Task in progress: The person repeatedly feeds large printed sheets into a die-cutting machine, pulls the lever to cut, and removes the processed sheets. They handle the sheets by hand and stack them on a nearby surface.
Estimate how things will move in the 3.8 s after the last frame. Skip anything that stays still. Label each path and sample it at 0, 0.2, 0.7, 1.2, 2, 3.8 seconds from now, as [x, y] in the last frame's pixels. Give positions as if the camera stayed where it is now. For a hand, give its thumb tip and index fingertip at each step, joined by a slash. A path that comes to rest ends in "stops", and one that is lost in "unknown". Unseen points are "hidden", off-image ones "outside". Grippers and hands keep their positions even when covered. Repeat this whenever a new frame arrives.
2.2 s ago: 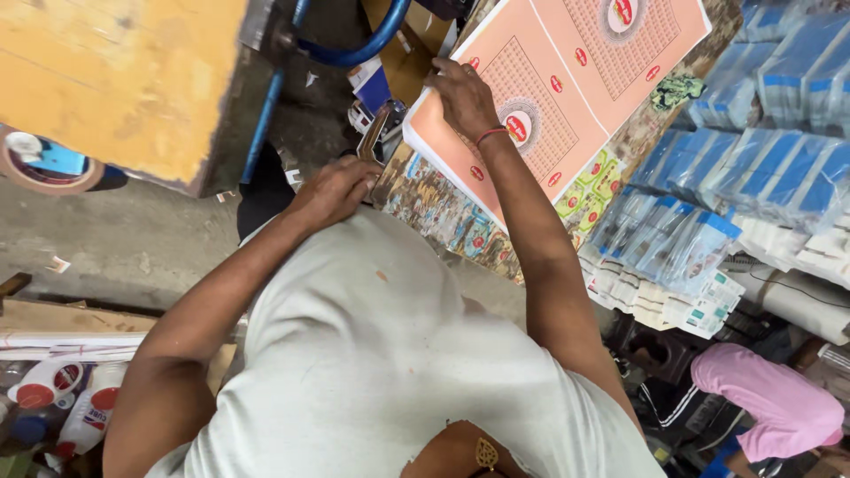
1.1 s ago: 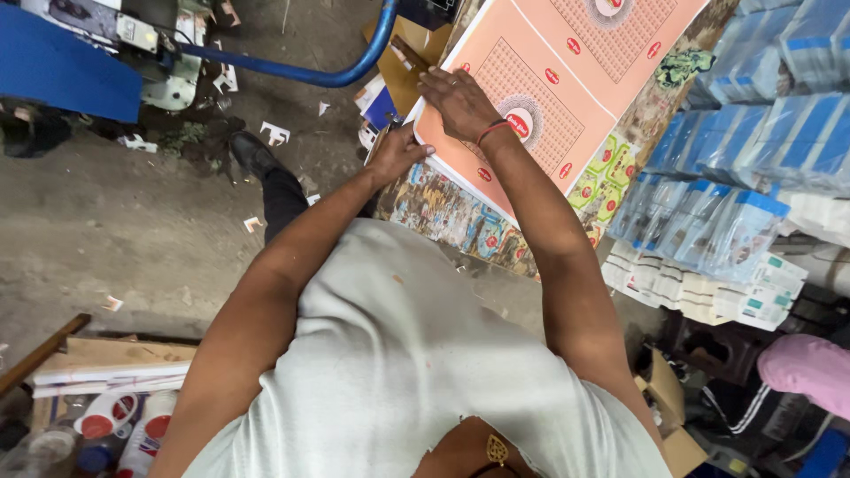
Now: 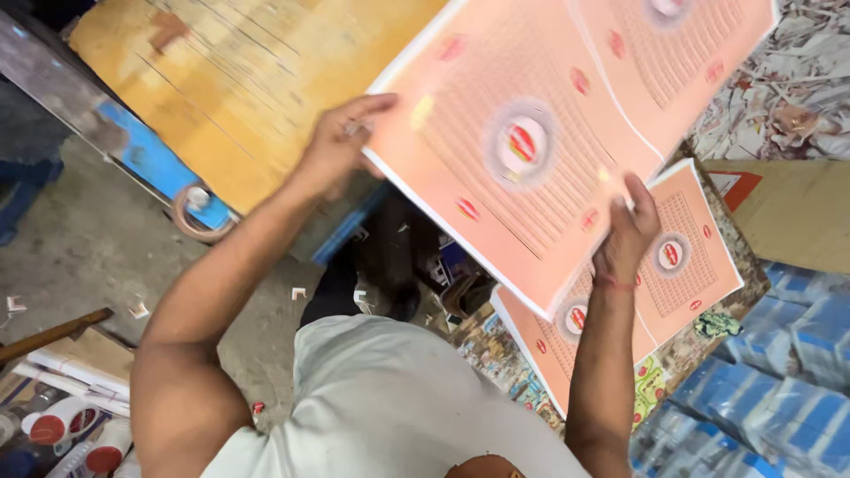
peach printed sheet: [584, 93] [409, 43] hidden hidden hidden hidden
peach printed sheet: [637, 285] [637, 285] [637, 285] [637, 285] [649, 269] hidden
left hand: [373, 131]/[395, 104] [242, 62]/[250, 53] unknown
right hand: [613, 199]/[626, 177] [464, 83]/[469, 65] [550, 272]/[558, 255] [560, 291]/[554, 280] [641, 328]/[654, 313] [558, 285]/[547, 267]

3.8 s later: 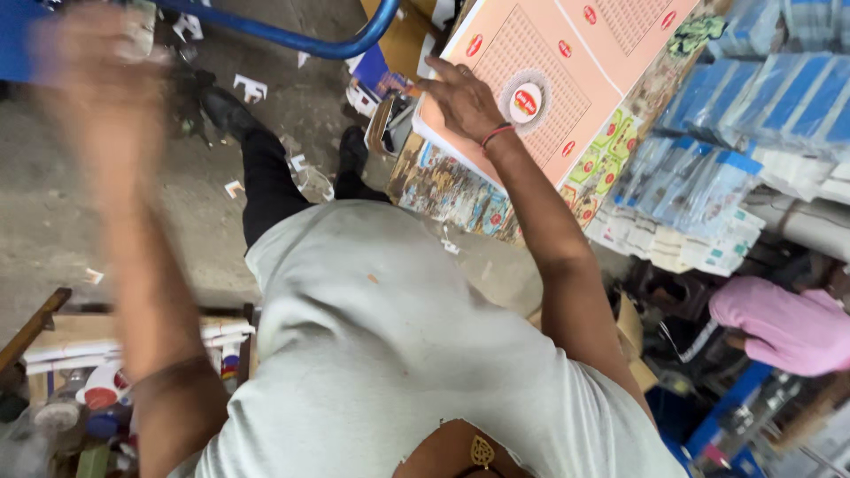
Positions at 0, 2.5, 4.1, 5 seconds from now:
peach printed sheet: hidden [566, 12] outside hidden
left hand: [210, 91]/[189, 64] [54, 57]/outside outside outside
right hand: [439, 98]/[417, 83] [430, 65]/[404, 55] outside [405, 45]/[384, 36]

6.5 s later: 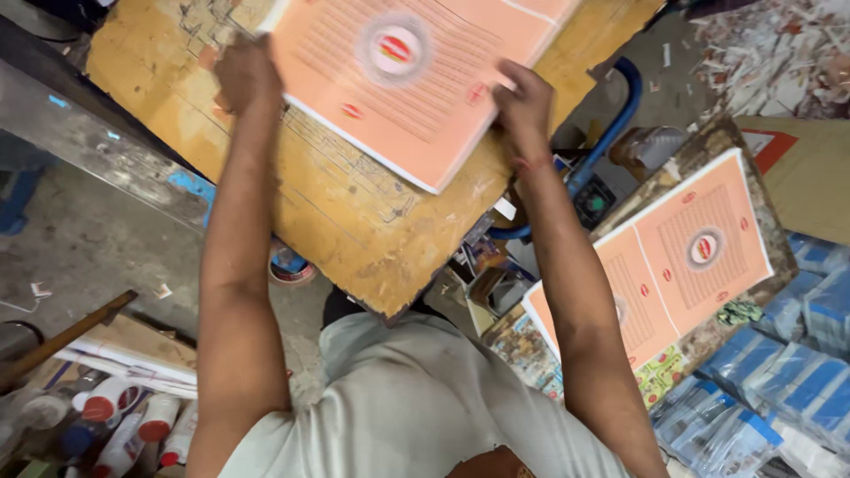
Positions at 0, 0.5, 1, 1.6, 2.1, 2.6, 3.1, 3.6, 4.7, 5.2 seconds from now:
peach printed sheet: [418, 53] hidden hidden hidden [394, 31] hidden hidden hidden hidden hidden
peach printed sheet: [655, 276] [655, 276] [763, 376] [744, 329] [759, 341] [766, 336] [782, 345] [762, 321] [488, 14] hidden
right hand: [499, 94]/[502, 72] [631, 336]/[640, 322] [604, 340]/[598, 327] [642, 352]/[650, 335] [624, 343]/[633, 323] [593, 315]/[591, 292] [576, 359]/[565, 347] [729, 381]/[723, 364] [556, 74]/[564, 52] [647, 304]/[655, 286]

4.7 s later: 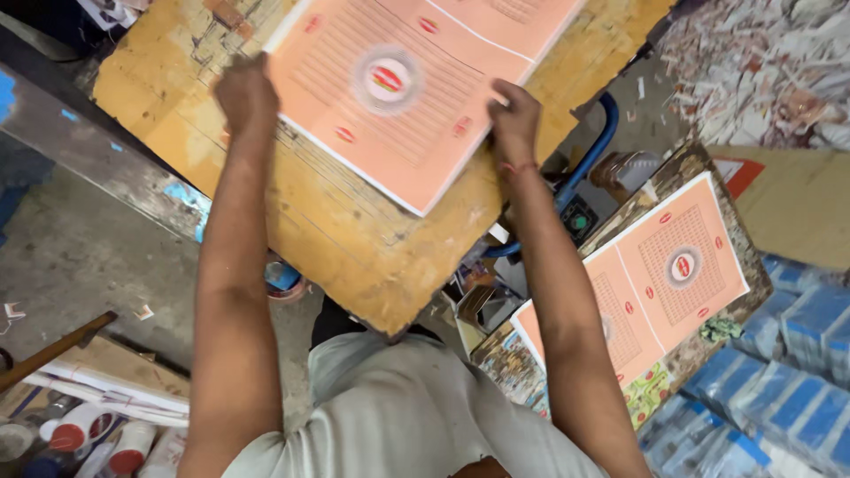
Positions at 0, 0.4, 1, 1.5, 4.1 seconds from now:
peach printed sheet: [637, 295] [637, 295] [699, 358] [694, 344] hidden
right hand: [490, 103]/[495, 84] [593, 308]/[598, 291] [575, 343]/[568, 333] [567, 353]/[573, 327] [661, 374]/[662, 357]

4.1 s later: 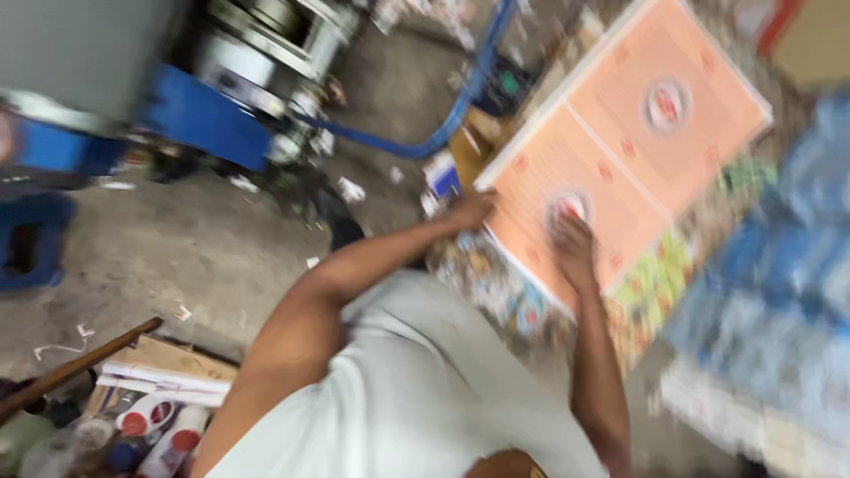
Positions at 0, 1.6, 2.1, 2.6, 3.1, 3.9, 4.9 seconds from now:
peach printed sheet: [618, 159] hidden hidden hidden outside hidden hidden
peach printed sheet: hidden [570, 127] [604, 153] [596, 123] [575, 91] [534, 127] [553, 100]
right hand: [562, 237]/[559, 220] [498, 185]/[502, 158] [483, 193]/[472, 183] [583, 218]/[599, 198] [579, 210]/[593, 195] [538, 218]/[541, 211] [550, 206]/[561, 192]

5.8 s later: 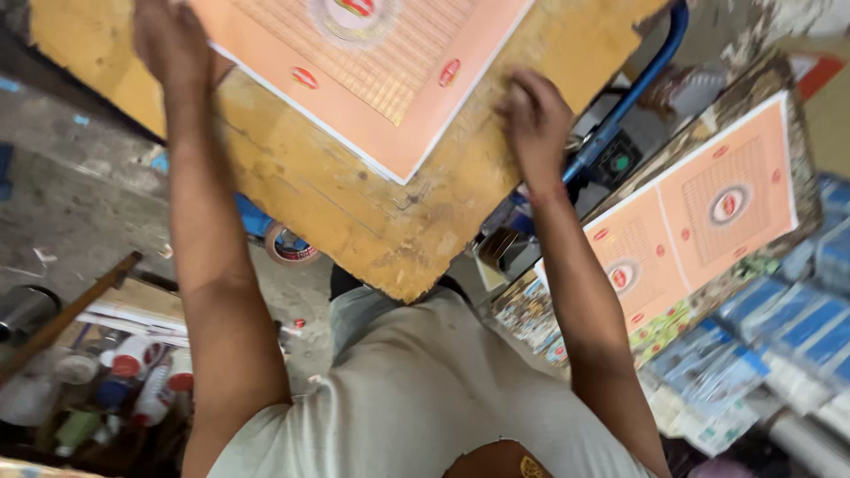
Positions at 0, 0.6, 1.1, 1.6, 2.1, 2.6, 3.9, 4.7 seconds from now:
peach printed sheet: [365, 40] hidden hidden hidden outside hidden hidden hidden
peach printed sheet: [675, 239] [648, 265] [692, 208] [683, 191] [766, 50] outside hidden outside
peach printed sheet: hidden hidden hidden hidden [760, 288] [760, 288] [728, 216] outside
left hand: [167, 5]/outside [445, 197]/[447, 187] [550, 227]/[562, 218] [585, 234]/[594, 225] [511, 153]/[543, 117] outside [612, 212]/[620, 205] [358, 16]/[375, 6]
right hand: [518, 99]/[518, 84] [577, 257]/[576, 251] [566, 228]/[561, 214] [656, 257]/[666, 241] [680, 203]/[692, 181] [531, 88]/[528, 73] [661, 271]/[677, 258] [635, 96]/[650, 68]

